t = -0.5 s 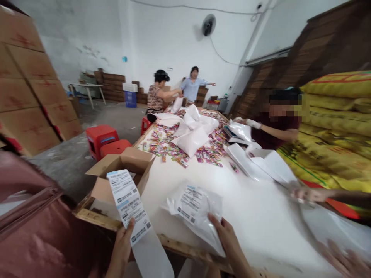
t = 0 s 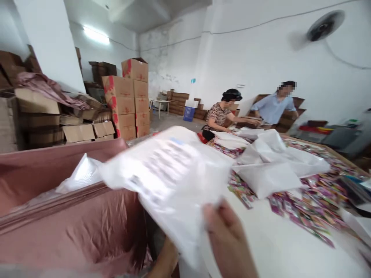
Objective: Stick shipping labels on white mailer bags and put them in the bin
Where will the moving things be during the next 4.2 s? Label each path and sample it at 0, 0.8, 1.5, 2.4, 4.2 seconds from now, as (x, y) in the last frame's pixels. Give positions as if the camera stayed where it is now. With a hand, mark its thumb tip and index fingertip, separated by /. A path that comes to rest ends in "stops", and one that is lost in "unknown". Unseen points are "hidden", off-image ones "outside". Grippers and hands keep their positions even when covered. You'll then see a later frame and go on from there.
strip of shipping labels: (185, 219) (196, 224) (195, 227) (174, 211) (185, 207)
left hand: (184, 224)/(184, 222) (199, 251)/(198, 243) unknown
right hand: (186, 204)/(182, 186) (216, 240)/(216, 219) outside outside (190, 230)/(184, 219)

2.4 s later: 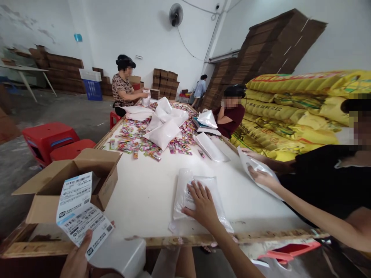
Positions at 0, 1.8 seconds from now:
strip of shipping labels: (84, 220) (73, 219)
right hand: (185, 209)/(189, 185) (77, 245)/(79, 231)

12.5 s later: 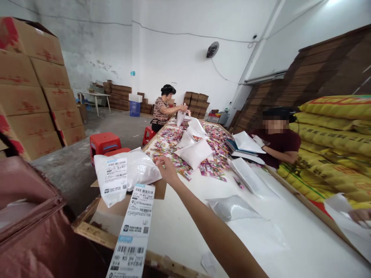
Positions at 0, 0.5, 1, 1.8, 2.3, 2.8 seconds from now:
strip of shipping labels: hidden hidden (155, 228) (151, 226) (153, 225) (149, 239)
white mailer bag: (141, 167) (149, 168) stops
white mailer bag: (233, 210) (238, 227) (211, 228) (192, 227) (191, 233) (203, 229)
right hand: (158, 163)/(159, 161) (238, 216)/(249, 210) (215, 222)/(226, 210) (193, 206)/(191, 200) (179, 198)/(180, 196) (168, 262)/(160, 264)

